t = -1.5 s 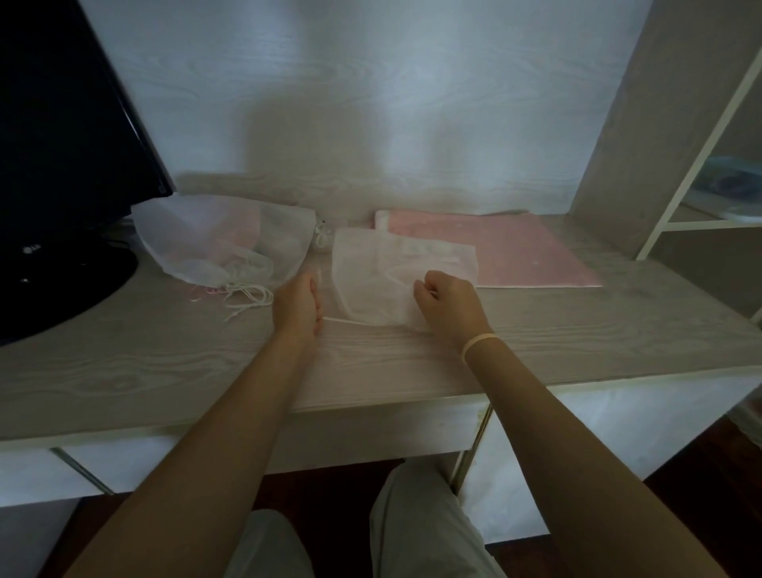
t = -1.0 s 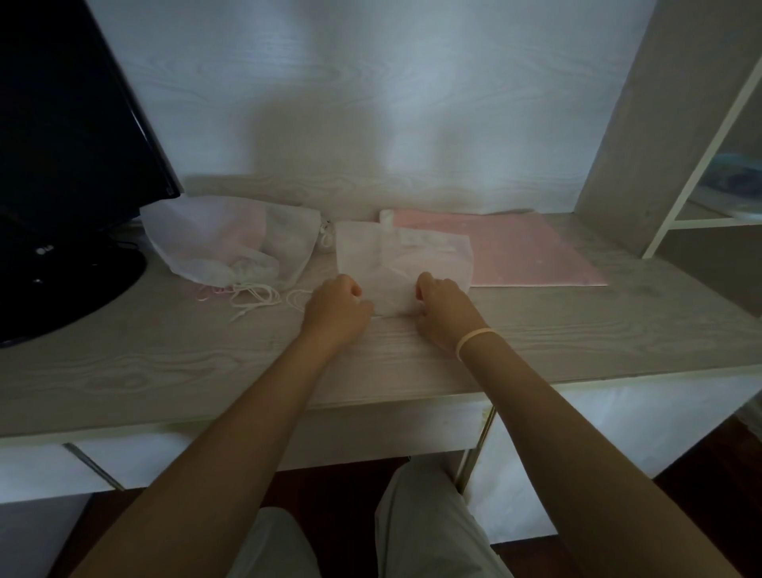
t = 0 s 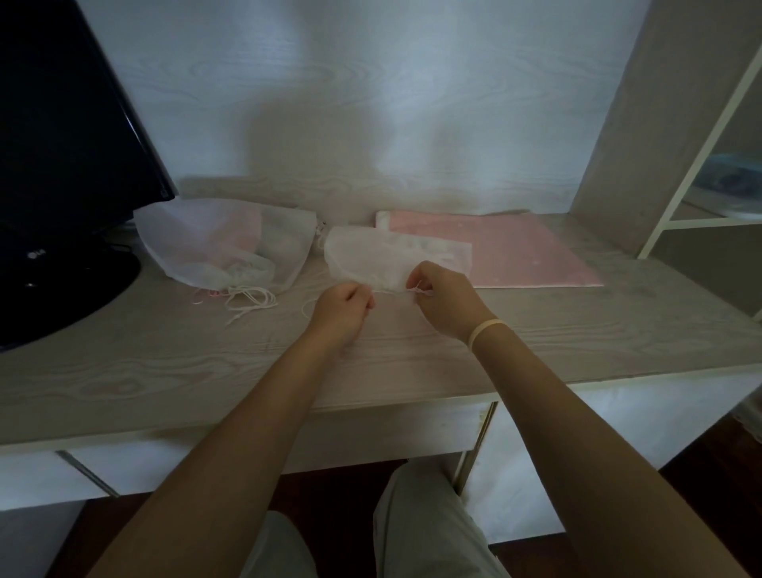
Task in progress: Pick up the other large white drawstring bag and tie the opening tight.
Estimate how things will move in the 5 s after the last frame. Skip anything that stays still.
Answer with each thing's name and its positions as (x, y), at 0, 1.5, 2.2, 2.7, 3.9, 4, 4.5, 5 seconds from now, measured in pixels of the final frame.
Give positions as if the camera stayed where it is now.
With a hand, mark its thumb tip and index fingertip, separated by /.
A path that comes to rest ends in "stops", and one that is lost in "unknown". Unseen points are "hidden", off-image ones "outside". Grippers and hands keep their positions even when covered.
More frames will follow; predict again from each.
white translucent drawstring bag: (393, 256) (381, 270) (387, 257) (386, 249) (387, 256) (388, 257) (389, 258) (397, 260)
left hand: (366, 287)/(371, 307) (386, 289)/(397, 304) (367, 283)/(379, 295) (384, 275)/(376, 289) (389, 295)/(384, 297) (389, 291)/(381, 305) (383, 297)/(380, 299) (387, 306)/(382, 295)
right hand: (420, 291)/(412, 285) (414, 264)/(390, 237) (402, 290)/(401, 291) (378, 293)/(386, 284) (390, 291)/(383, 291) (393, 291)/(384, 291) (400, 305)/(394, 303) (387, 303)/(387, 306)

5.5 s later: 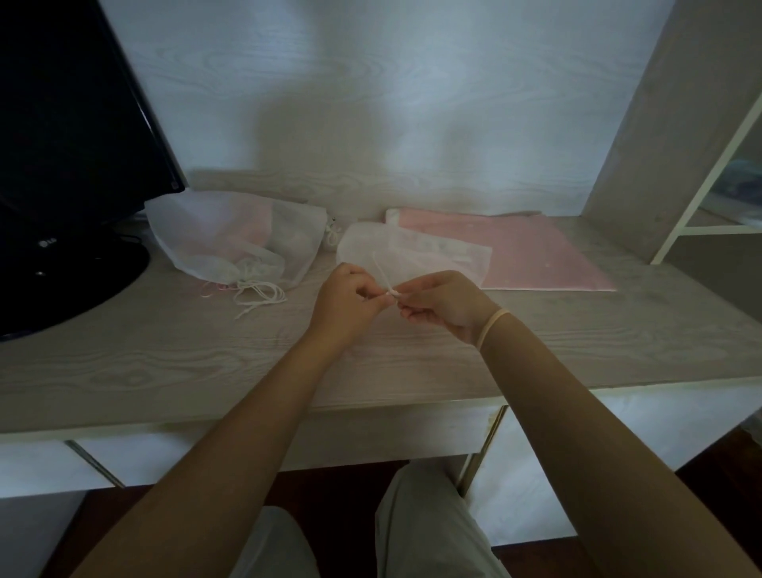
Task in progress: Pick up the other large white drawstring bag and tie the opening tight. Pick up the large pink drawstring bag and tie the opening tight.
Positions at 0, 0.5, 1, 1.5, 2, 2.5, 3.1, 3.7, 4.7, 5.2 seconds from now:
white translucent drawstring bag: (410, 256) (406, 258) (393, 262) (419, 262) (286, 164) (205, 182) (213, 206) stops
large pink drawstring bag: (518, 250) (518, 250) (518, 250) (518, 250) (518, 250) (518, 250) (463, 244) (476, 247) (485, 256) (490, 267)
left hand: (391, 294)/(381, 295) (364, 311)/(356, 319) (356, 305)/(338, 310) (423, 332)/(426, 285) (260, 184)/(260, 193) (246, 213)/(242, 204) (322, 216)/(322, 230) (396, 257)/(390, 267) (496, 296)/(494, 320) (461, 294)/(452, 277)
right hand: (399, 299)/(394, 295) (421, 278)/(433, 287) (415, 262)/(422, 278) (461, 282)/(461, 286) (301, 146)/(294, 142) (237, 213)/(257, 211) (362, 265)/(394, 239) (428, 279)/(427, 278) (482, 284)/(491, 272) (509, 290)/(506, 287)

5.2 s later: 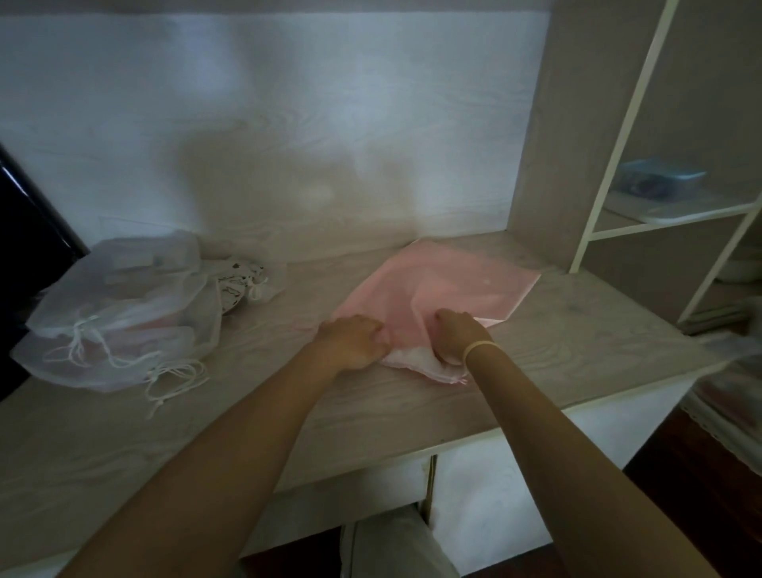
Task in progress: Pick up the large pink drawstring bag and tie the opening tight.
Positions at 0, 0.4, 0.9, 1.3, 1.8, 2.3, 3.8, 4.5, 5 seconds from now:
large pink drawstring bag: (426, 298) (354, 304) (336, 319) (341, 309) (368, 309) (350, 305) (343, 304) (341, 304) (344, 310)
left hand: (390, 340)/(382, 320) (320, 370)/(312, 357) (385, 369)/(375, 347) (410, 358)/(384, 330) (313, 340)/(301, 320) (283, 352)/(280, 380) (265, 339)/(265, 340) (309, 331)/(300, 361) (262, 323)/(260, 344)
right hand: (438, 326)/(437, 321) (384, 320)/(411, 310) (411, 343)/(427, 371) (452, 314)/(466, 331) (345, 372)/(378, 372) (309, 380)/(348, 358) (407, 316)/(415, 317) (392, 320)/(405, 327) (372, 317)/(381, 340)

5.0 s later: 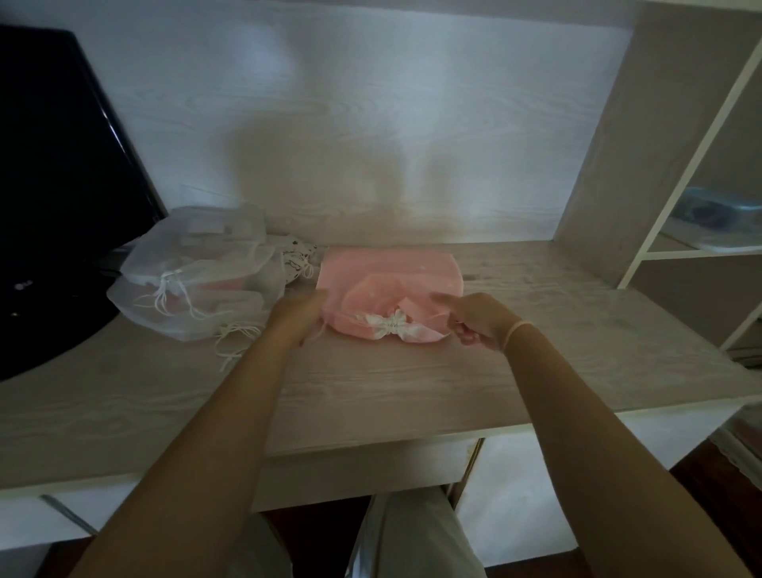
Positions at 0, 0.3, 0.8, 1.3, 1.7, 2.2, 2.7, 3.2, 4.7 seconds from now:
large pink drawstring bag: (389, 292) (384, 291) (388, 277) (388, 284) (392, 277) stops
left hand: (326, 290)/(322, 310) (349, 235)/(350, 253) (395, 289)/(357, 299) (380, 315)/(364, 317) (398, 283)/(399, 291) (404, 291)/(417, 298) (394, 281)/(398, 299) (393, 287)/(401, 297) (385, 306)/(391, 289)
right hand: (431, 297)/(434, 320) (411, 230)/(392, 254) (420, 247)/(421, 230) (418, 262)/(424, 269) (403, 315)/(416, 322) (392, 241)/(390, 254) (401, 257)/(403, 285) (398, 297)/(416, 313) (387, 309)/(393, 312)

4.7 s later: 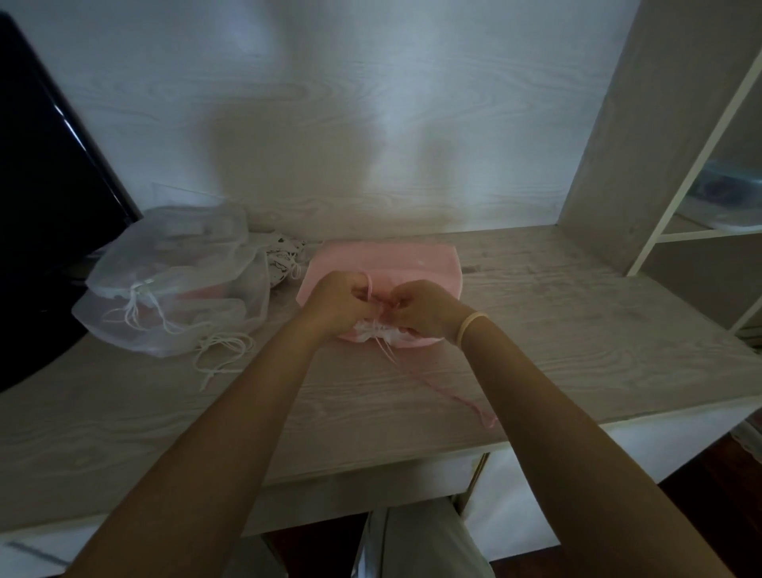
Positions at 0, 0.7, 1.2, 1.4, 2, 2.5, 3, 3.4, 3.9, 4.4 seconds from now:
large pink drawstring bag: (381, 281) (382, 278) (374, 283) (380, 286) (383, 280) (387, 275) (391, 272) (394, 268) (393, 267) (383, 266)
left hand: (380, 314)/(386, 295) (371, 276)/(386, 284) (359, 277)/(374, 292) (343, 274)/(360, 286) (327, 275)/(335, 287) (337, 292)/(324, 283) (387, 319)/(378, 313) (392, 299)/(395, 312) (391, 289)/(393, 294) (385, 288)/(392, 292)
right hand: (382, 318)/(389, 320) (384, 318)/(377, 309) (432, 246)/(417, 246) (416, 266)/(411, 285) (400, 302)/(400, 302) (408, 306)/(405, 307) (409, 296)/(406, 298) (417, 288)/(413, 292) (419, 305)/(413, 303) (410, 307)/(401, 307)

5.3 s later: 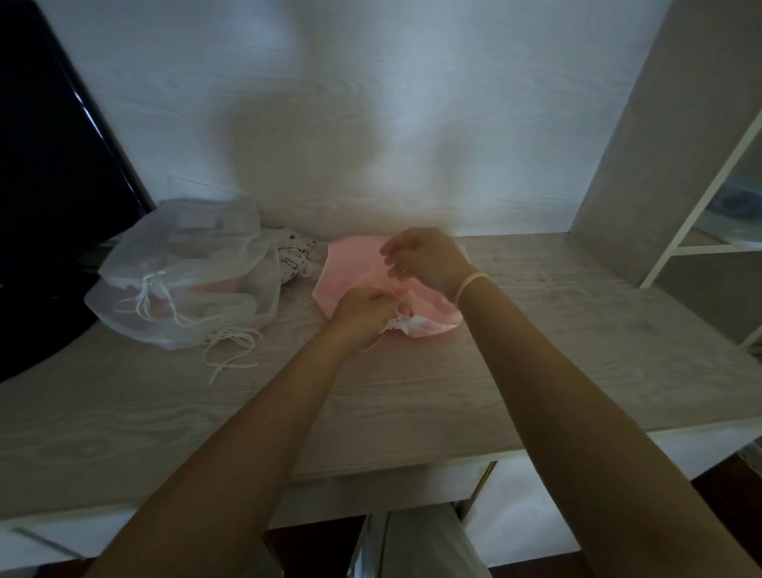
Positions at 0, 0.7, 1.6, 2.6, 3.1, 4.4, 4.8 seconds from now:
large pink drawstring bag: (383, 281) (389, 275) (391, 265) (387, 267) (390, 265) (396, 271) (402, 283)
left hand: (394, 304)/(400, 316) (377, 296)/(380, 311) (381, 287)/(382, 286) (381, 296)/(368, 292) (387, 302)/(376, 296) (354, 300)/(333, 318) (375, 287)/(350, 275)
right hand: (403, 262)/(384, 259) (418, 289)/(416, 295) (388, 289)/(388, 283) (379, 300)/(386, 307) (390, 299)/(389, 304) (422, 288)/(432, 294) (439, 280)/(472, 281)

